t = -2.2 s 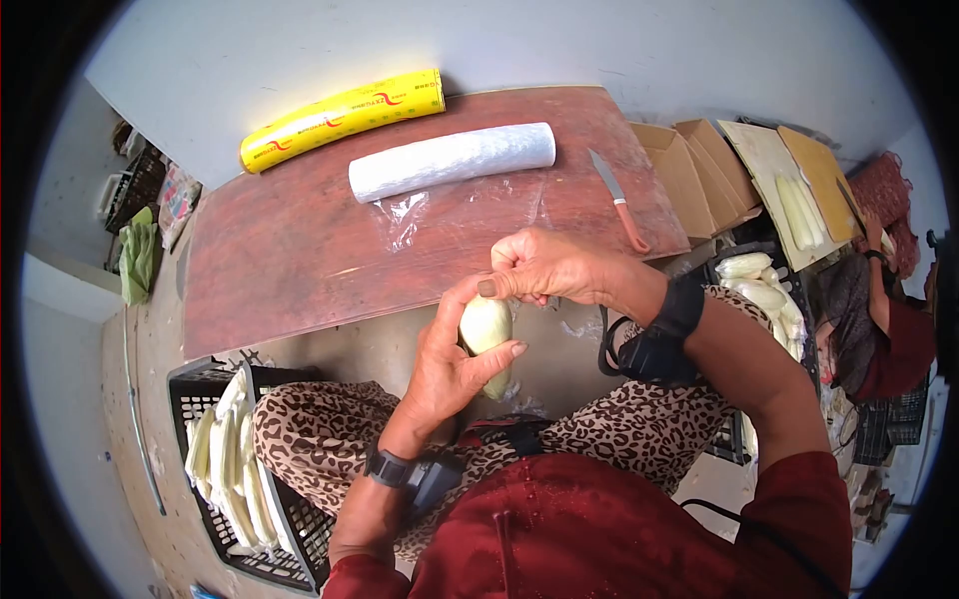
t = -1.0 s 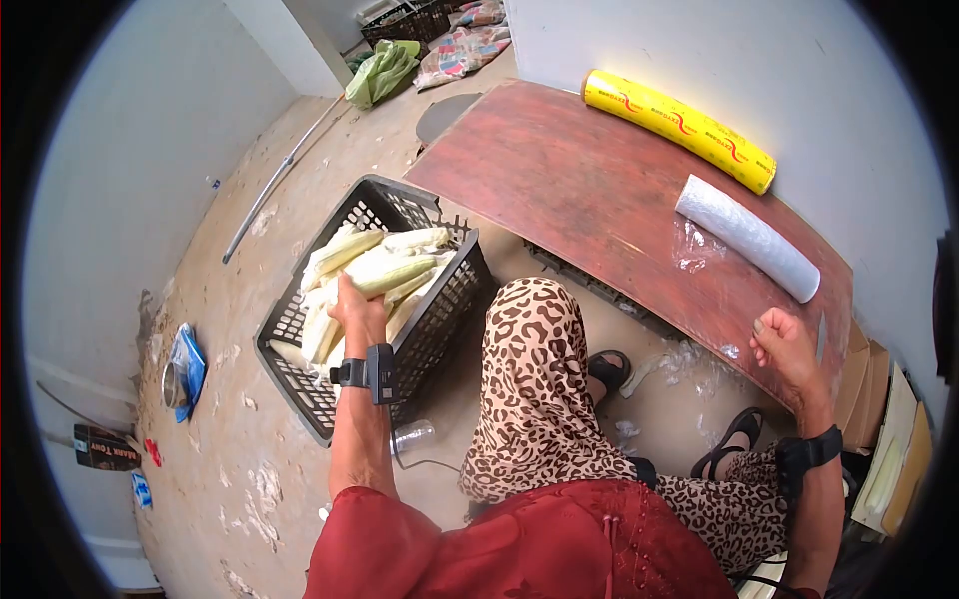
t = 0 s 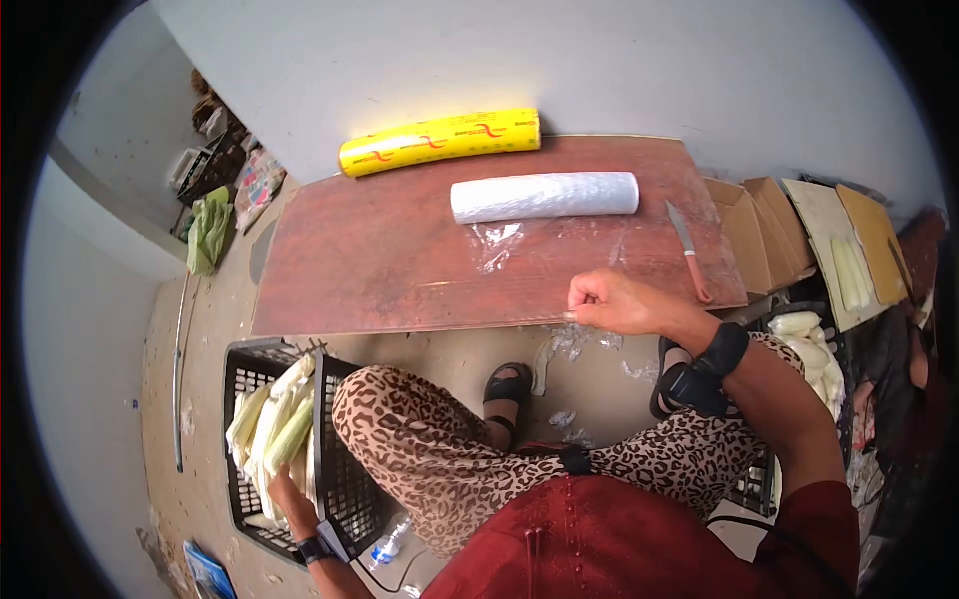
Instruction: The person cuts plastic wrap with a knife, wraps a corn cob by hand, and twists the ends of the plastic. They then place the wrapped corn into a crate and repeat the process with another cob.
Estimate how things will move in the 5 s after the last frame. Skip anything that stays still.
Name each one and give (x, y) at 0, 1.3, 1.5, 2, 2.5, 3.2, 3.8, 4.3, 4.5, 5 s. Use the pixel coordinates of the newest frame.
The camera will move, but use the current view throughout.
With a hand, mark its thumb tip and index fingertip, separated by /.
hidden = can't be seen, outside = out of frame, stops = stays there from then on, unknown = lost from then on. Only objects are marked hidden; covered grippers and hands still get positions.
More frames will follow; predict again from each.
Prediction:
pale white corn cob: (842, 276) (842, 276) (842, 276) (842, 276) (842, 276) (844, 264) (844, 273) (752, 200) (659, 180) (490, 203)
left hand: (287, 470)/(286, 464) (564, 229)/(557, 232) (585, 256)/(571, 245) (567, 275)/(567, 252) (587, 290)/(588, 266) (606, 285)/(612, 264) (586, 296)/(589, 281) (607, 338)/(607, 323) (605, 338)/(596, 313) (487, 174)/(511, 182)
right hand: (573, 317)/(582, 315) (774, 597)/(715, 597) (770, 567)/(718, 570) (749, 277)/(749, 298) (833, 342)/(822, 354) (842, 293)/(859, 289) (841, 286)/(839, 300) (781, 231)/(764, 230) (706, 201)/(690, 203) (561, 233)/(557, 211)

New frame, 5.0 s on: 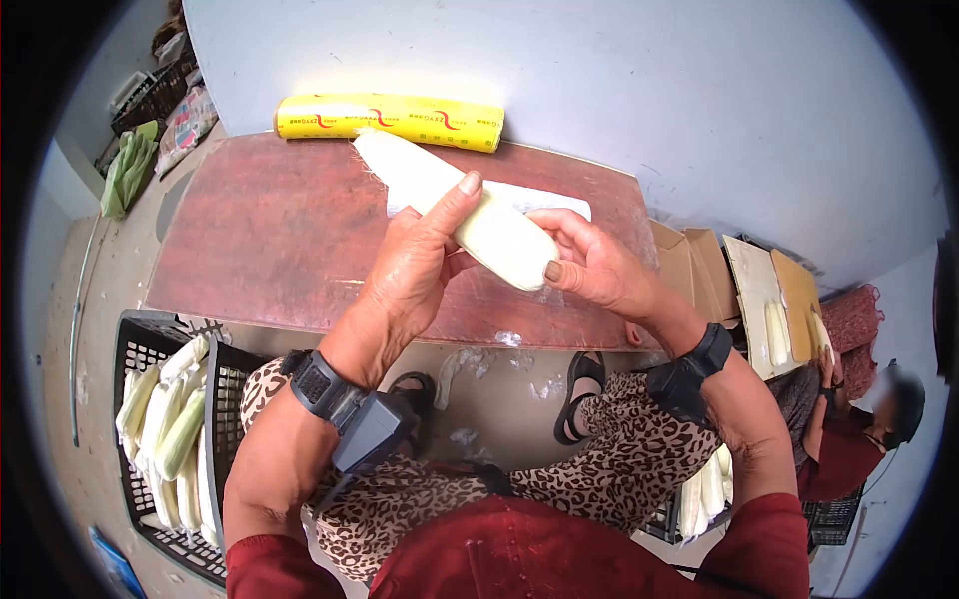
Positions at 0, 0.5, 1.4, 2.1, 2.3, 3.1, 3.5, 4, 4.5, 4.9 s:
pale white corn cob: (457, 210) (387, 219) (383, 213) (470, 219) (485, 241) (490, 249) stops
left hand: (473, 176)/(487, 190) (411, 197)/(405, 205) (407, 190)/(401, 199) (481, 195)/(482, 206) (491, 216)/(495, 231) (490, 242)/(497, 254) (463, 273)/(463, 275) (398, 265)/(397, 275) (395, 269)/(394, 275) (380, 270)/(376, 272)
right hand: (538, 266)/(526, 234) (558, 313)/(560, 297) (578, 310)/(575, 305) (575, 313)/(570, 306) (570, 314)/(566, 303) (565, 310)/(563, 302) (566, 313)/(564, 305) (590, 322)/(582, 319) (557, 275)/(552, 257) (559, 278)/(548, 255)

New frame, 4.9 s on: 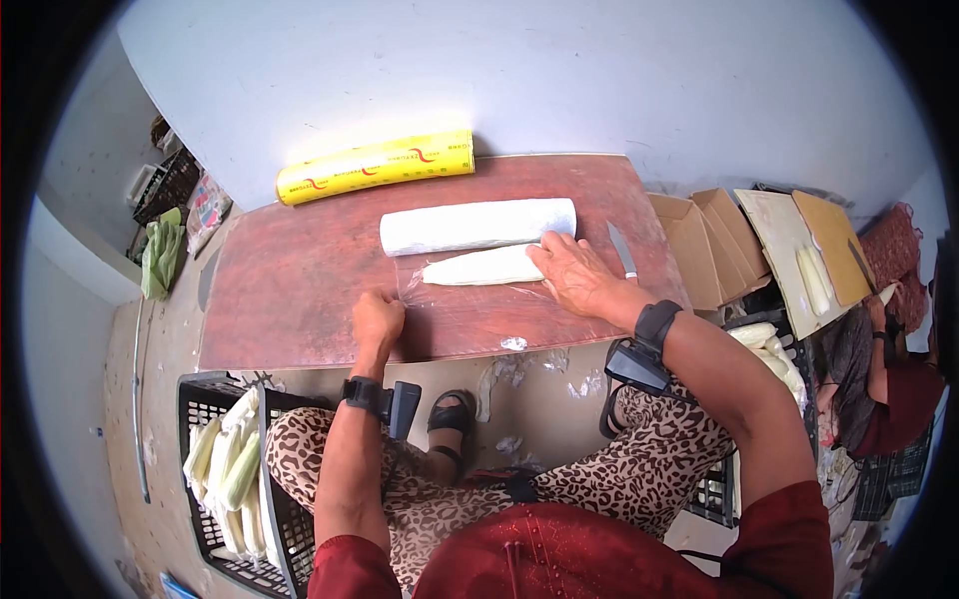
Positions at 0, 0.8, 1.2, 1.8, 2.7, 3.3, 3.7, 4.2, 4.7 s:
left hand: (391, 304)/(389, 306) (407, 286)/(404, 283) (345, 317)/(342, 313) (390, 378)/(384, 378) (441, 306)/(439, 304) (440, 283)/(440, 280) (436, 269)/(436, 268) (441, 263)/(434, 245) (501, 276)/(486, 246)
right hand: (552, 276)/(537, 257) (555, 281)/(541, 262) (556, 283)/(542, 264) (555, 277)/(544, 265) (556, 304)/(558, 302) (556, 272)/(555, 264) (557, 252)/(560, 245) (555, 250)/(558, 248) (561, 236)/(563, 234)

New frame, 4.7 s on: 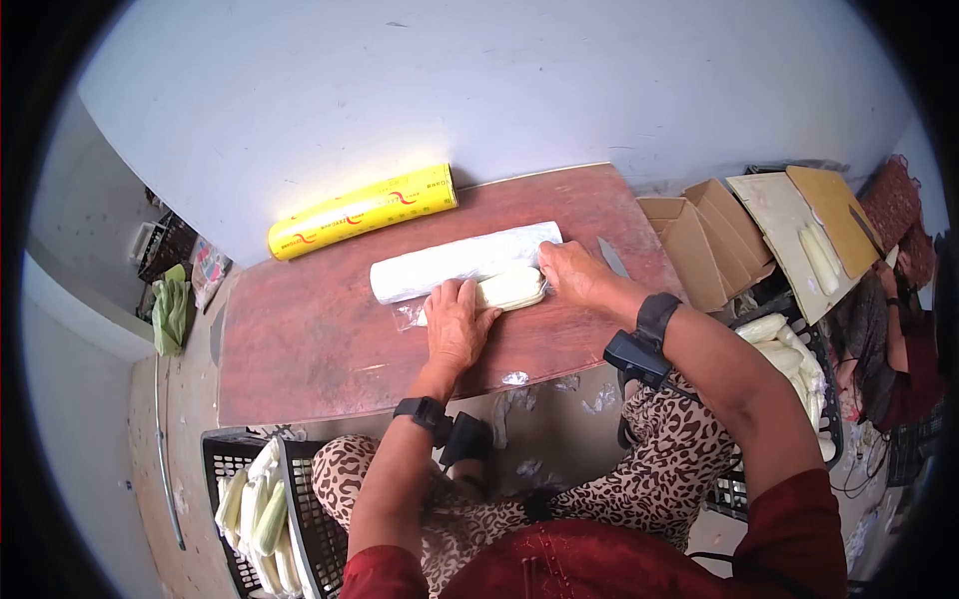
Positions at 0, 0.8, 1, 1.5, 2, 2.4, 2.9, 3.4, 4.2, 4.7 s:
pale white corn cob: (485, 295) (487, 294) (487, 295) (490, 312) (498, 343) stops
white roll of plastic wrap: (466, 261) (466, 261) (466, 261) (467, 275) (474, 302) (474, 300) (465, 277) (470, 283) stops
left hand: (493, 312)/(475, 285) (493, 312)/(473, 286) (493, 312)/(473, 289) (496, 329)/(479, 303) (502, 364)/(486, 336) (502, 362)/(488, 337) (501, 355)/(486, 328) (498, 345)/(485, 331) (514, 360)/(499, 315) (525, 356)/(497, 309)
right hand: (547, 264)/(550, 261) (534, 305)/(526, 277) (533, 307)/(529, 276) (540, 314)/(532, 286) (544, 339)/(547, 318) (530, 334)/(542, 310) (515, 304)/(510, 266) (526, 363)/(513, 324) (525, 364)/(516, 330) (521, 337)/(517, 323)

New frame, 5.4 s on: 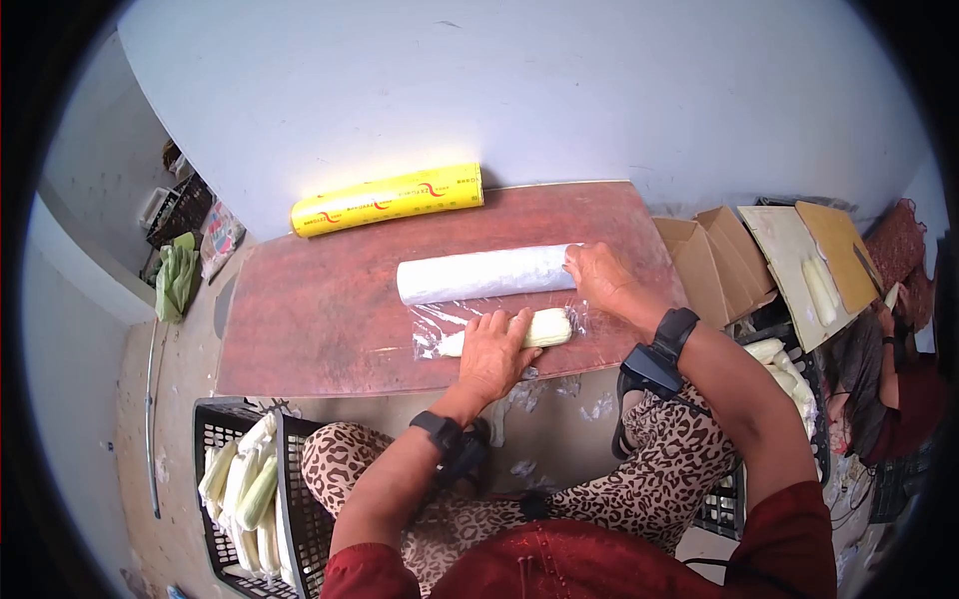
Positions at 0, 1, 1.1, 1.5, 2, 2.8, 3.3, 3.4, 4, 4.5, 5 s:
left hand: (533, 351)/(527, 311) (529, 352)/(519, 313) (529, 351)/(519, 313) (531, 351)/(522, 313) (531, 352)/(523, 313) (530, 365)/(521, 329) (510, 369)/(499, 335) (505, 370)/(490, 339) (443, 371)/(434, 355) (425, 359)/(419, 358) (392, 346)/(383, 345)
right hand: (568, 268)/(573, 270) (593, 325)/(579, 294) (589, 334)/(576, 309) (589, 348)/(580, 338) (600, 332)/(596, 327) (548, 366)/(540, 328) (550, 365)/(543, 330) (551, 366)/(543, 330) (550, 366)/(543, 329) (552, 363)/(544, 328) (552, 358)/(540, 319)

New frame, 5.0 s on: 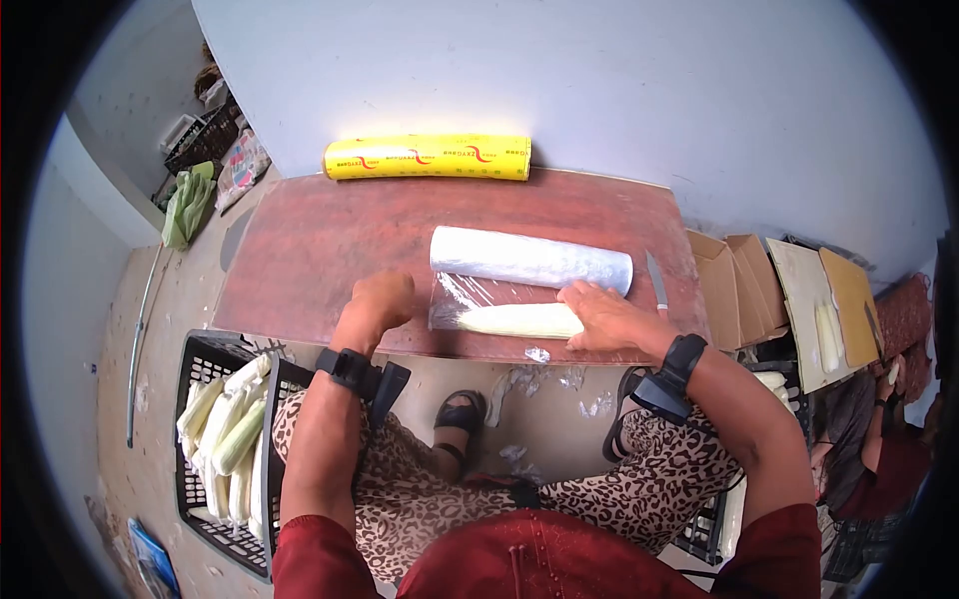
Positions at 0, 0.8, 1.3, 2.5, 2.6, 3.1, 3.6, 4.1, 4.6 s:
left hand: (411, 305)/(401, 302) (496, 334)/(496, 304) (497, 336)/(502, 302) (499, 351)/(501, 323) (498, 350)/(501, 322) (467, 343)/(460, 326) (534, 356)/(528, 322) (559, 348)/(558, 312) (565, 345)/(556, 307)
right hand: (573, 345)/(567, 304) (578, 338)/(567, 299) (579, 336)/(568, 299) (579, 351)/(571, 321) (579, 352)/(571, 320) (581, 343)/(567, 317) (581, 339)/(566, 316) (577, 337)/(569, 316) (595, 301)/(570, 275)

